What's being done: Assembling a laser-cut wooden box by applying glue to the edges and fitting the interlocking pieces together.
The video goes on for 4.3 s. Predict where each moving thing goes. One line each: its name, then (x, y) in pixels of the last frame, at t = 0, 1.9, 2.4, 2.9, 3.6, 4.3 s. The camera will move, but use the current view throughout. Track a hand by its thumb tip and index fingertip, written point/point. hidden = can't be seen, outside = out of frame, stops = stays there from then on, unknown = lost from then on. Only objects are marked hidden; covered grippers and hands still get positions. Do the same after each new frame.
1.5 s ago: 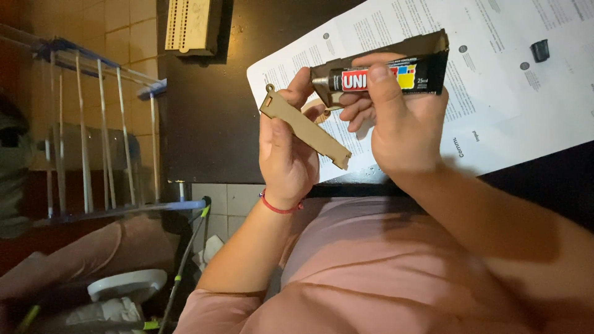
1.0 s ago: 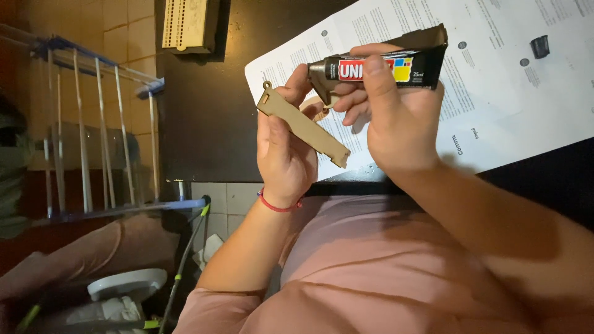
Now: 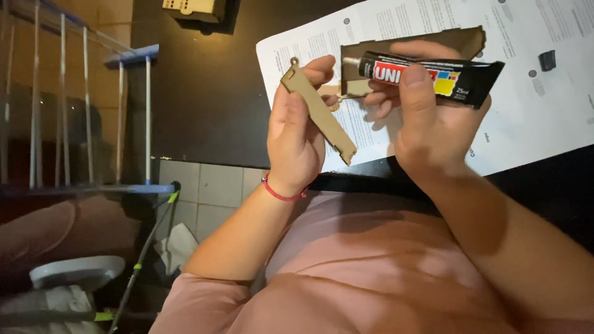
black glue tube: (427, 77) hidden hidden hidden outside outside
right hand: (408, 68)/(395, 53) outside unknown

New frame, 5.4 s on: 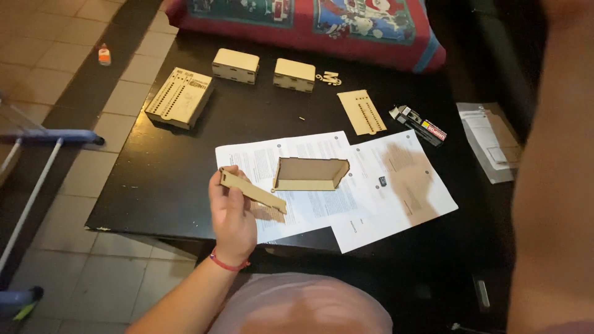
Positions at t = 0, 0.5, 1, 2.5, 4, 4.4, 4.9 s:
narrow wooden panel with ring tab: (253, 192) (260, 194) (265, 207) (242, 210) (247, 153) (244, 155) (201, 132)
left hand: (232, 188)/(232, 172) (239, 197)/(237, 175) (252, 208)/(247, 184) (233, 213)/(229, 193) (233, 161)/(227, 142) (229, 166)/(223, 147) (169, 155)/(165, 138)

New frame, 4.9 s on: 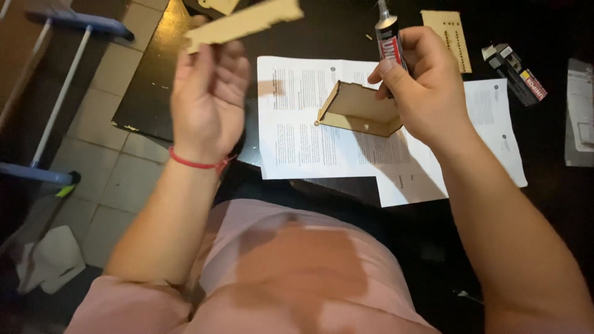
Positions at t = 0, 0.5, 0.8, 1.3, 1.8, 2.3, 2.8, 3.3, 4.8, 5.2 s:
black glue tube: (390, 51) (418, 32) (508, 20) (528, 119) (512, 175) (506, 199) (463, 190) (449, 183) (457, 176) (443, 180)
narrow wooden panel with ring tab: (244, 23) (160, 11) (291, 53) (359, 110) (378, 146) (376, 148) (378, 156) (379, 158) (374, 157) (374, 158)
left hand: (203, 47)/(200, 23) (152, 36)/(121, 13) (271, 85)/(251, 52) (333, 149)/(316, 118) (351, 178)/(340, 151) (349, 174)/(341, 148) (351, 189)/(342, 166) stops
right hand: (386, 61)/(388, 51) (407, 50)/(417, 32) (490, 41)/(503, 1) (520, 143)/(529, 89) (499, 189)/(528, 172) (499, 213)/(519, 205) (461, 202)/(478, 196) (450, 194)/(466, 189) (457, 190)/(469, 183) (447, 191)/(462, 187)

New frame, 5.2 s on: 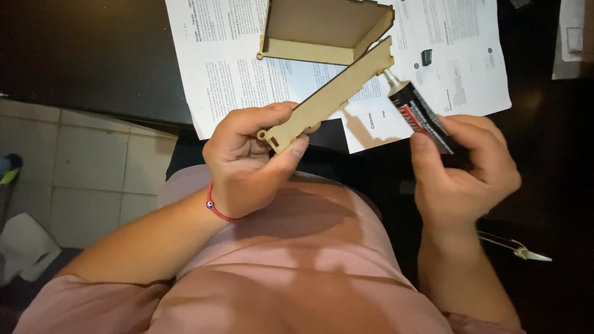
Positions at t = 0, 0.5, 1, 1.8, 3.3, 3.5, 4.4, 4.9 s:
black glue tube: (420, 115) (417, 118) (502, 96) (498, 76) (499, 101) (497, 101) (483, 109) (471, 109)
narrow wooden panel with ring tab: (330, 96) (330, 99) (325, 94) (328, 95) (308, 110) (306, 108) (303, 103) (300, 103)
left hand: (304, 142)/(283, 116) (303, 144)/(283, 117) (299, 136)/(283, 106) (297, 133)/(287, 99) (277, 139)/(267, 109) (275, 136)/(265, 106) (270, 130)/(258, 100) (268, 130)/(255, 100)
right hand: (424, 129)/(441, 121) (423, 130)/(437, 122) (492, 115)/(517, 104) (518, 77)/(516, 56) (515, 97)/(509, 81) (512, 97)/(509, 83) (487, 106)/(483, 85) (474, 106)/(471, 89)

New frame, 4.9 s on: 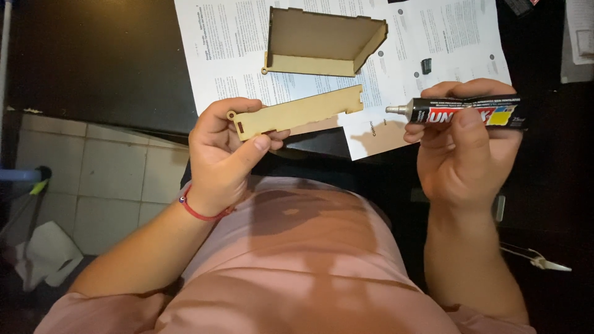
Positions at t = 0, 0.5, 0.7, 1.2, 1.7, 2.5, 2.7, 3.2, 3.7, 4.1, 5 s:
black glue tube: (461, 112) (458, 103) (450, 101) (460, 130) (446, 154) (441, 154) (451, 150) (446, 125) (444, 124) (446, 125) (433, 161)
narrow wooden panel with ring tab: (298, 111) (296, 111) (295, 111) (295, 111) (296, 118) (296, 120) (296, 119) (296, 121) (295, 122) (295, 122) (310, 112)
left hand: (268, 137)/(256, 110) (258, 133)/(251, 103) (254, 132)/(250, 100) (254, 131)/(249, 101) (262, 142)/(251, 115) (263, 144)/(253, 115) (263, 143)/(253, 115) (262, 142)/(255, 114) (261, 145)/(254, 116) (261, 144)/(254, 115) (286, 155)/(265, 125)
right hand: (463, 109)/(462, 93) (464, 99)/(454, 85) (455, 97)/(442, 83) (446, 128)/(454, 107) (414, 150)/(426, 130) (409, 151)/(418, 133) (426, 146)/(441, 124) (421, 117)/(440, 98) (414, 117)/(431, 97) (416, 115)/(435, 98) (420, 166)/(430, 139)

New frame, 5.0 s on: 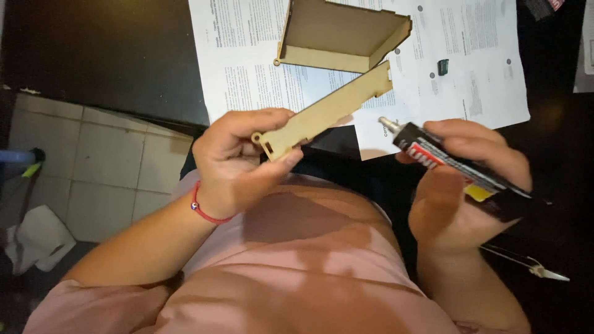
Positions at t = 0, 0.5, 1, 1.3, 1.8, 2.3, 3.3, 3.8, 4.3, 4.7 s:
black glue tube: (459, 169) (441, 161) (447, 161) (414, 183) (400, 198) (428, 179) (435, 164) (452, 175) (462, 178) (403, 210)
narrow wooden panel with ring tab: (326, 109) (336, 115) (342, 116) (344, 112) (345, 109) (345, 107) (339, 109) (337, 108) (320, 97) (330, 94)
left hand: (298, 153)/(279, 120) (308, 164)/(289, 133) (313, 163)/(295, 135) (316, 161)/(296, 135) (317, 159)/(297, 131) (316, 159)/(295, 129) (313, 161)/(291, 133) (309, 160)/(287, 131) (296, 153)/(269, 124) (304, 152)/(280, 120)
right hand: (447, 174)/(455, 145) (426, 165)/(432, 137) (427, 161)/(439, 139) (398, 183)/(408, 161) (386, 197)/(392, 171) (402, 180)/(411, 156) (413, 163)/(423, 143) (436, 178)/(452, 153) (456, 182)/(486, 166) (387, 214)/(414, 194)

